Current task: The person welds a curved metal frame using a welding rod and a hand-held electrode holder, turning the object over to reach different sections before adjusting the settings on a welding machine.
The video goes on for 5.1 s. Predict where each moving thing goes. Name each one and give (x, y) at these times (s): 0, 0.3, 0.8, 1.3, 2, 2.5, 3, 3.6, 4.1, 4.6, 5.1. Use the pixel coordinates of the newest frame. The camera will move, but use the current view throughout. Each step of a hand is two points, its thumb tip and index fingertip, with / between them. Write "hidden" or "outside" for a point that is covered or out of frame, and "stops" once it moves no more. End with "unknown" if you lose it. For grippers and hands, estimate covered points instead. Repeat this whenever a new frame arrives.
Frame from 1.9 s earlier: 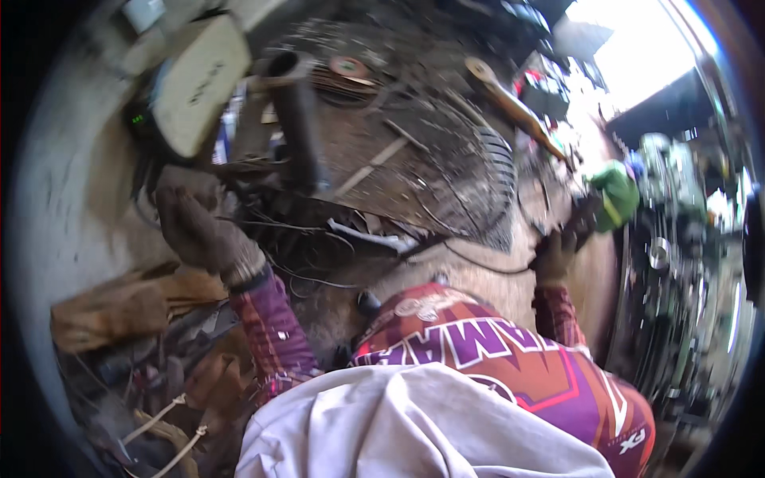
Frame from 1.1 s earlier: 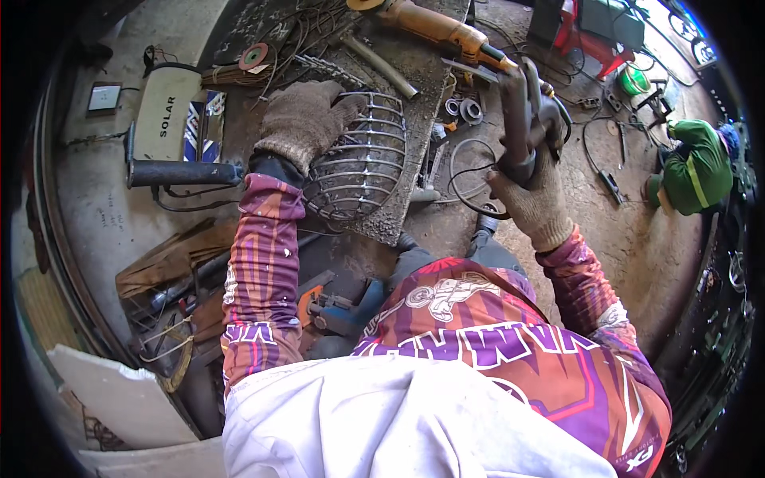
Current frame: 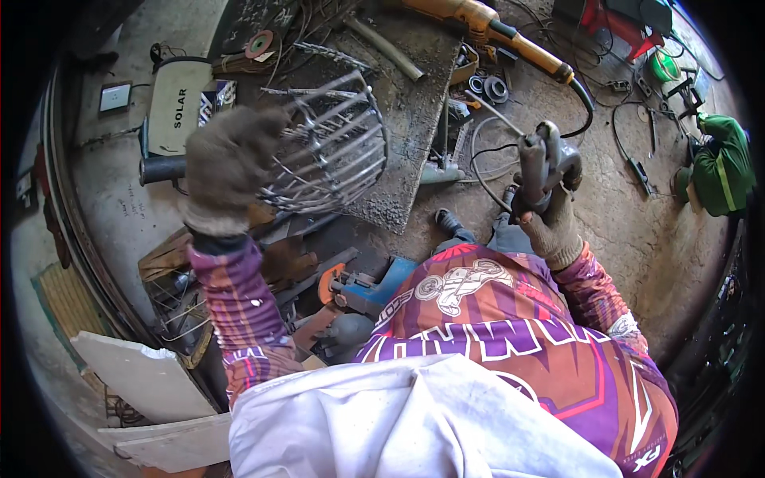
curved metal rod frame: (320, 143) (332, 161) (341, 160) (343, 155) (335, 160) (336, 157) (337, 156) (339, 154) (338, 166) (343, 156) (345, 156)
electrode holder with welding rod: (544, 165) (513, 177) (490, 183) (481, 180) (480, 191) (477, 186) (500, 192) (480, 186) (500, 190) (485, 188) (480, 187)
left hand: (279, 121)/(281, 124) (322, 149)/(298, 161) (330, 143)/(307, 147) (328, 136)/(307, 137) (300, 147)/(285, 152) (301, 144)/(289, 147) (290, 142)/(277, 145) (309, 135)/(294, 140) (296, 141)/(281, 141) (312, 134)/(297, 139) (302, 145)/(291, 141)
right hand: (519, 215)/(528, 168) (499, 230)/(501, 175) (474, 236)/(478, 178) (469, 230)/(473, 177) (467, 242)/(467, 187) (465, 237)/(469, 181) (471, 233)/(451, 198) (462, 239)/(468, 180) (478, 226)/(469, 179) (467, 240)/(471, 184) (466, 236)/(468, 189)

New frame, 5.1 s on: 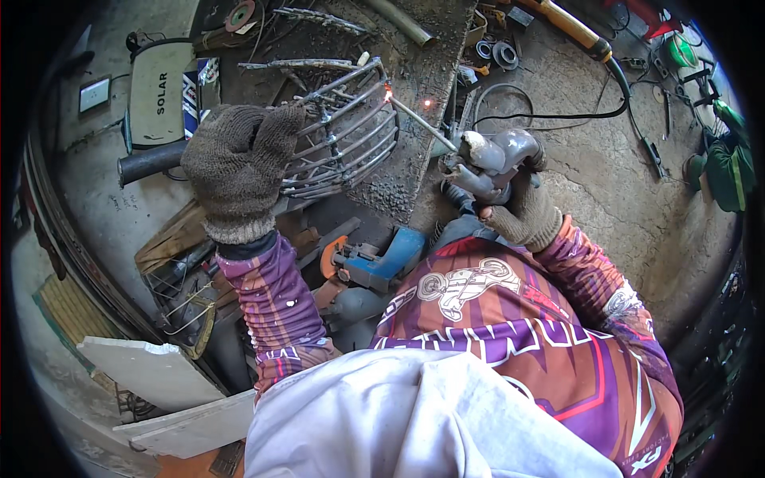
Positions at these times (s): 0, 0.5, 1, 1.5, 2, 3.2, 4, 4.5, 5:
curved metal rod frame: (335, 130) (329, 131) (331, 129) (333, 127) (335, 124) (333, 129) (333, 151) (336, 132) (339, 130)
electrode holder with welding rod: (491, 161) (520, 165) (497, 162) (500, 162) (503, 162) (521, 165) (497, 168) (526, 166) (497, 165)
left hand: (281, 124)/(269, 120) (278, 111)/(278, 120) (288, 109)/(270, 114) (252, 122)/(235, 120) (288, 103)/(275, 110) (286, 106)/(279, 113) (281, 115)/(269, 111) (293, 103)/(277, 120) (293, 105)/(276, 111)

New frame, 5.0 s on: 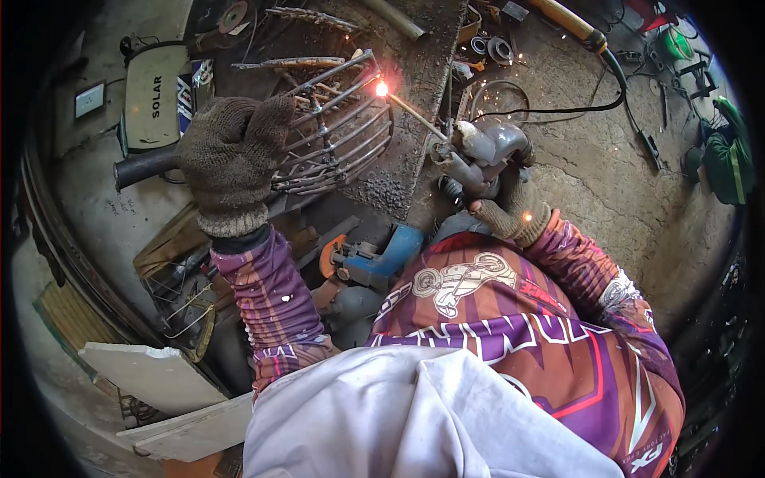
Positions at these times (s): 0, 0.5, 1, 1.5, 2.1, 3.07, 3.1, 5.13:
curved metal rod frame: (326, 124) (316, 139) (328, 118) (325, 124) (321, 131) (336, 128) (335, 129) (352, 139)
electrode holder with welding rod: (483, 153) (481, 154) (507, 147) (484, 151) (482, 151) (512, 158) (510, 159) (506, 162)
left hand: (283, 102)/(267, 109) (264, 119)/(254, 118) (294, 90)/(273, 107) unknown
right hand: (466, 213)/(470, 154) (466, 205)/(464, 155) (478, 198)/(485, 148) (469, 207)/(480, 150) (469, 205)/(470, 162) (489, 213)/(499, 159) (489, 214)/(499, 159) (488, 206)/(485, 152)

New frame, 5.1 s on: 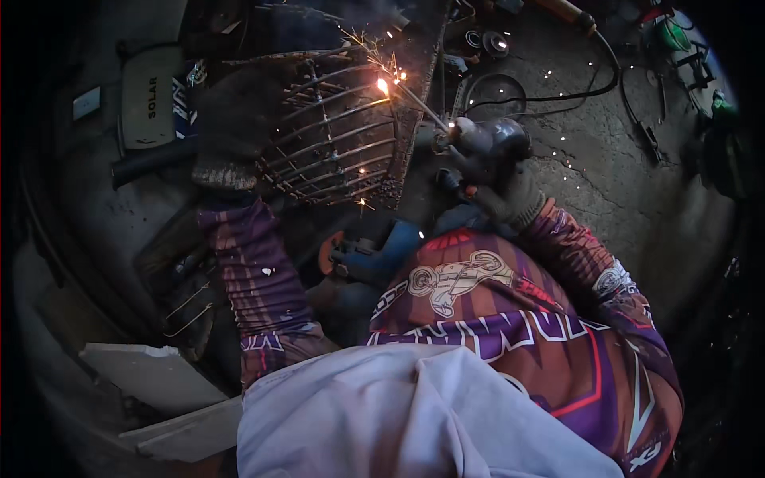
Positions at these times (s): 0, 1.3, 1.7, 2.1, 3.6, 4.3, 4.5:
curved metal rod frame: (325, 129) (335, 131) (329, 128) (309, 141) (302, 145) (291, 140) (293, 139)
electrode holder with welding rod: (484, 146) (503, 144) (490, 143) (484, 156) (478, 161) (459, 153) (460, 154)
left hand: (276, 83)/(286, 71) (290, 79)/(284, 72) (292, 85)/(284, 72) (255, 108)/(251, 106) (242, 139)/(237, 136) (213, 140)/(216, 139) (217, 135)/(222, 137)
right hand: (468, 191)/(462, 137) (472, 195)/(476, 153) (474, 190)/(480, 154) (469, 210)/(471, 155) (465, 217)/(463, 161) (448, 213)/(445, 154) (450, 217)/(446, 156)

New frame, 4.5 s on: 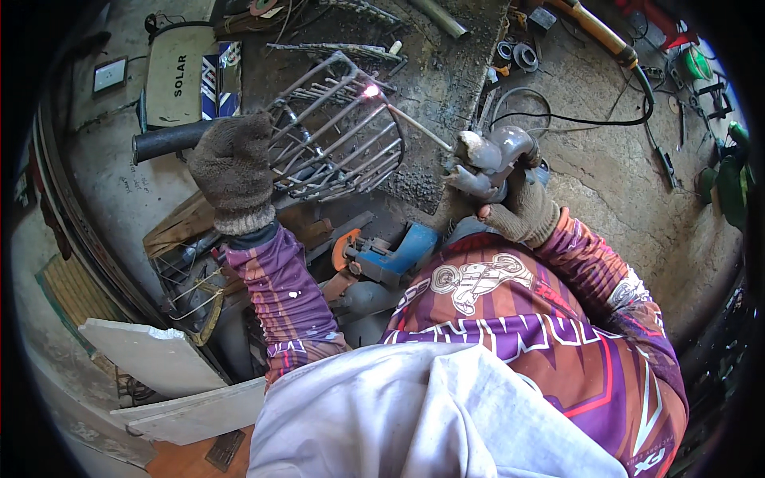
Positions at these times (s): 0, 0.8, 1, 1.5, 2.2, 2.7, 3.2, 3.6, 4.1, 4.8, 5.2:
curved metal rod frame: (327, 129) (339, 133) (344, 133) (347, 134) (349, 136) (339, 131) (342, 132) (340, 130) (335, 128) (335, 129) (305, 146)
electrode holder with welding rod: (490, 159) (506, 164) (505, 162) (498, 158) (491, 155) (504, 159) (493, 159) (519, 156) (500, 158) (524, 146) (550, 132)
left hand: (251, 116)/(254, 120) (286, 123)/(271, 134) (291, 123)/(274, 131) (293, 124)/(276, 134) (294, 123)/(278, 126) (283, 117)/(275, 120) (275, 120)/(265, 125) (262, 124)/(266, 117) (266, 127)/(258, 115) (267, 112)/(265, 121) (212, 165)/(223, 172)
right hand: (476, 219)/(476, 160) (491, 221)/(495, 159) (487, 221)/(490, 163) (486, 219)/(488, 161) (484, 211)/(487, 164) (487, 215)/(490, 157) (485, 215)/(486, 158) (490, 206)/(485, 153) (486, 218)/(486, 157) (504, 202)/(510, 155) (525, 179)/(518, 143)

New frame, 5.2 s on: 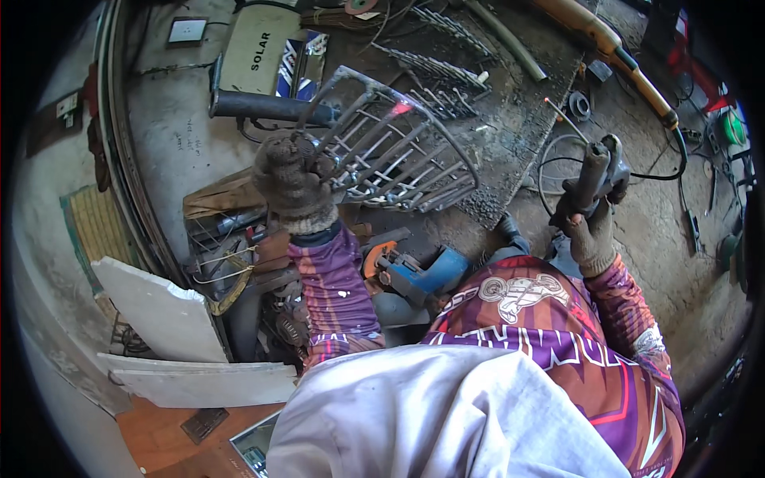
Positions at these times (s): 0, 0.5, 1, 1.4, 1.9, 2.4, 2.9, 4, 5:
curved metal rod frame: (382, 146) (382, 154) (401, 146) (412, 139) (418, 142) (417, 140) (410, 114) (415, 131) (427, 133)
electrode holder with welding rod: (598, 176) (592, 175) (582, 177) (556, 185) (552, 185) (561, 180) (597, 164) (578, 179) (559, 174)
left hand: (291, 141)/(296, 151) (316, 156)/(298, 145) (299, 125)/(314, 136) (357, 113)/(345, 120) (363, 118)/(349, 120) (363, 115)/(349, 122) (332, 111)/(326, 119) (375, 150)/(347, 155) (397, 155)/(363, 148)
right hand: (571, 215)/(568, 182) (568, 216)/(567, 183) (556, 223)/(563, 186) (535, 239)/(546, 191) (533, 239)/(542, 192) (537, 236)/(545, 188) (568, 213)/(571, 177) (553, 227)/(560, 186) (538, 229)/(545, 188)

